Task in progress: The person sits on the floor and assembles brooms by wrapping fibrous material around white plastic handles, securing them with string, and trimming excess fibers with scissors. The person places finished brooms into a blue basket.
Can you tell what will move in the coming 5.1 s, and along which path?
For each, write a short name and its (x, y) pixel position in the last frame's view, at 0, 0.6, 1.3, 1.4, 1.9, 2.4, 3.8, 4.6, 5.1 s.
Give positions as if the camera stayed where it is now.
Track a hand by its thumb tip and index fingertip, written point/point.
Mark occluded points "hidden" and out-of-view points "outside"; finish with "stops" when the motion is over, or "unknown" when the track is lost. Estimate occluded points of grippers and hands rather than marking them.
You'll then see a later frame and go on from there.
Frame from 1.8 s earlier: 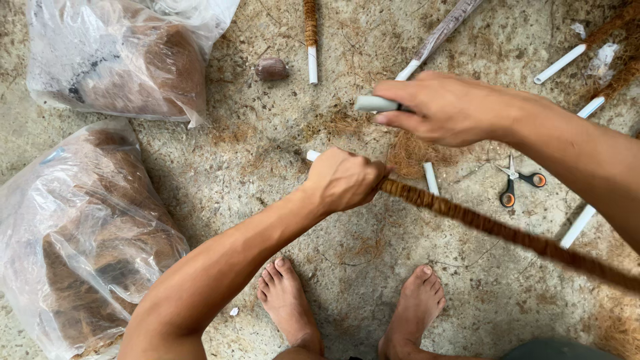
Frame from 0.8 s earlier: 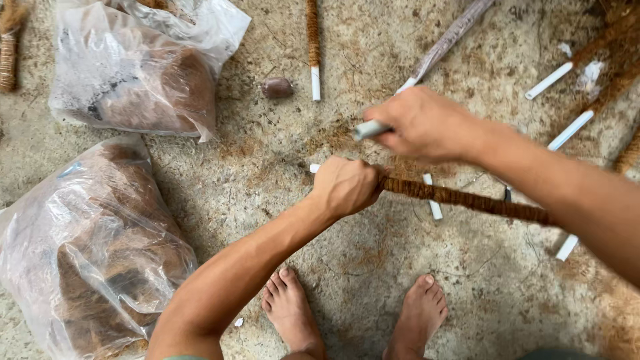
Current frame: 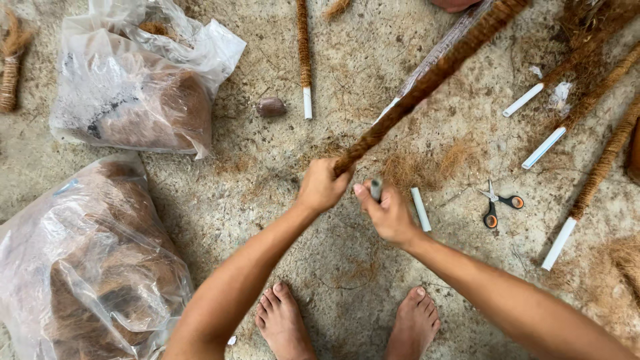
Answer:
fiber-wrapped white pole: (420, 90) (443, 267) (358, 103) (342, 106) (345, 111) (362, 130) (399, 121) (398, 143) (395, 142)
short gray pipe spool with black thread: (376, 189) (368, 197) (363, 185) (362, 184) (355, 189) (338, 185) (309, 175) (296, 218) (321, 242)
left hand: (349, 169)/(343, 182) (345, 211)/(328, 212) (336, 187)/(343, 202) (311, 174)/(343, 195) (327, 180)/(335, 176) (326, 187)/(321, 175) (313, 183)/(303, 190) (301, 214)/(293, 242) (311, 230)/(314, 263)
right hand: (356, 191)/(365, 206) (357, 210)/(376, 216) (353, 176)/(351, 192) (353, 175)/(348, 189) (346, 186)/(343, 195) (334, 195)/(339, 198) (344, 169)/(338, 159) (328, 158)/(342, 145) (329, 152)/(344, 146)

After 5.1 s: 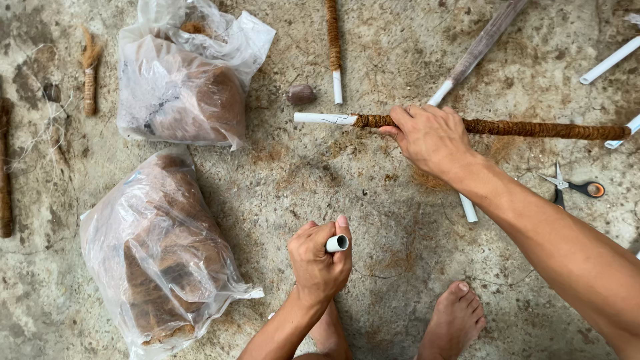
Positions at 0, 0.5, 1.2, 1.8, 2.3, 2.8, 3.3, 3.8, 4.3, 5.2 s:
fiber-wrapped white pole: (468, 126) (446, 118) (426, 103) (350, 106) (396, 112) (396, 112) (396, 112) (396, 112) (396, 112) (393, 107)
short gray pipe spool with black thread: (335, 244) (337, 246) (242, 250) (224, 226) stops
black and orange scissors: (567, 187) (567, 187) (567, 187) (567, 187) (567, 187) (540, 112) (412, 121) (356, 126) (394, 138) (390, 152)
left hand: (341, 217)/(340, 252) (337, 217)/(331, 251) (250, 257)/(219, 237) (310, 115)/(312, 127) (333, 121)/(322, 135) (327, 123)/(313, 140) (318, 121)/(308, 139) (312, 116)/(305, 134) (291, 149)/(287, 123) (338, 165)/(322, 171)
right hand: (380, 131)/(401, 124) (376, 118)/(393, 114) (373, 104)/(388, 97) (333, 99)/(334, 86) (499, 159)/(510, 139) (495, 170)/(511, 165) (384, 172)/(388, 141) (350, 153)/(349, 146) (381, 179)/(385, 155) (379, 189)/(379, 166)

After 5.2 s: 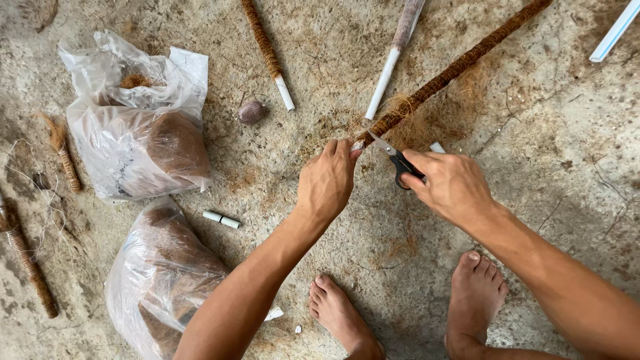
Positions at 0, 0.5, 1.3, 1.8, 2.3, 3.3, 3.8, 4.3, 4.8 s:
fiber-wrapped white pole: (435, 85) (424, 94) (474, 42) hidden hidden hidden hidden hidden hidden
left hand: (359, 153)/(343, 157) (355, 160)/(341, 157) (371, 164)/(358, 156) unknown
right hand: (403, 181)/(407, 156) (402, 182)/(405, 161) outside unknown

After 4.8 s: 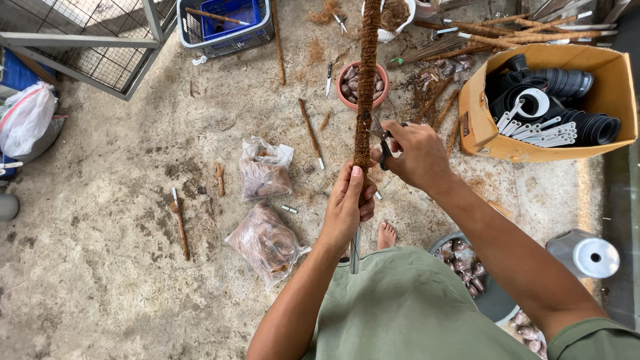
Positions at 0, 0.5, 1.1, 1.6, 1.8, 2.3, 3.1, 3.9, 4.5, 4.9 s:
fiber-wrapped white pole: (364, 115) (356, 118) (365, 120) (346, 128) (355, 140) (390, 102) (457, 173) (461, 172) (458, 133) (488, 150)
black and orange scissors: (384, 143) (389, 144) (389, 145) (427, 145) (396, 139) (423, 66) (471, 175) (476, 173) (467, 135) (503, 149)
left hand: (356, 171)/(373, 166) (350, 172)/(369, 167) (357, 176)/(375, 171) (340, 175)/(366, 180) (346, 183)/(369, 193) (296, 244)/(299, 248) (322, 245)/(311, 235) (310, 187)/(303, 182) (311, 153)/(315, 158) (339, 107)/(341, 106)
right hand: (369, 155)/(383, 131) (372, 151)/(388, 127) (371, 151)/(387, 123) (413, 142)/(400, 141) (384, 137)/(369, 124) (405, 62)/(407, 56) (471, 164)/(472, 164) (468, 166)/(472, 167) (452, 130)/(462, 126) (489, 150)/(500, 146)

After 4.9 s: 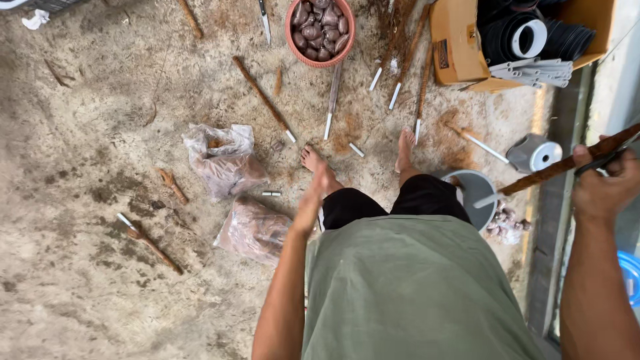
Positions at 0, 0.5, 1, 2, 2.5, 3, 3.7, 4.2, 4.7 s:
fiber-wrapped white pole: (575, 161) (601, 170) (580, 151) (519, 205) (470, 289) outside (488, 334) (508, 323) (440, 313)
black and orange scissors: (605, 160) (598, 180) (575, 161) (533, 214) (479, 311) outside (486, 354) (505, 337) (432, 320)
left hand: (325, 179)/(324, 158) (290, 247)/(291, 246) (365, 176)/(362, 173) (347, 113)/(335, 117) (369, 170)/(355, 166) (404, 210)/(394, 207) (531, 215)/(518, 212) (536, 194)/(525, 190) (599, 257)/(589, 251)
right hand: (579, 163)/(597, 153) (576, 173)/(592, 171) (568, 147)/(572, 146) (536, 203)/(528, 202) (486, 304)/(479, 300) outside (492, 351)/(490, 348) (510, 335)/(506, 332) (433, 325)/(431, 322)

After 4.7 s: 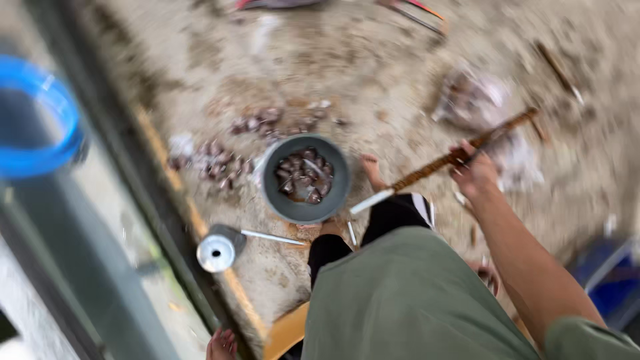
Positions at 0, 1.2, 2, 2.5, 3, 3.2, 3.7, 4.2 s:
fiber-wrapped white pole: (445, 161) (558, 197) (510, 288) (508, 312) (533, 302) (536, 306) (513, 339) outside
black and orange scissors: (474, 155) (571, 214) (511, 306) (508, 334) (532, 316) (535, 320) (512, 354) outside
left hand: (215, 314)/(221, 306) (461, 77)/(449, 86) (573, 124)/(561, 126) (591, 164)/(579, 165) (617, 161)/(603, 160) (609, 166)/(597, 165) (598, 237)/(589, 236) (603, 273)/(595, 270)
right hand: (464, 142)/(465, 145) (586, 204)/(582, 202) (516, 309)/(515, 302) (514, 338)/(512, 332) (538, 315)/(531, 314) (540, 317)/(533, 318) outside/(513, 359) outside

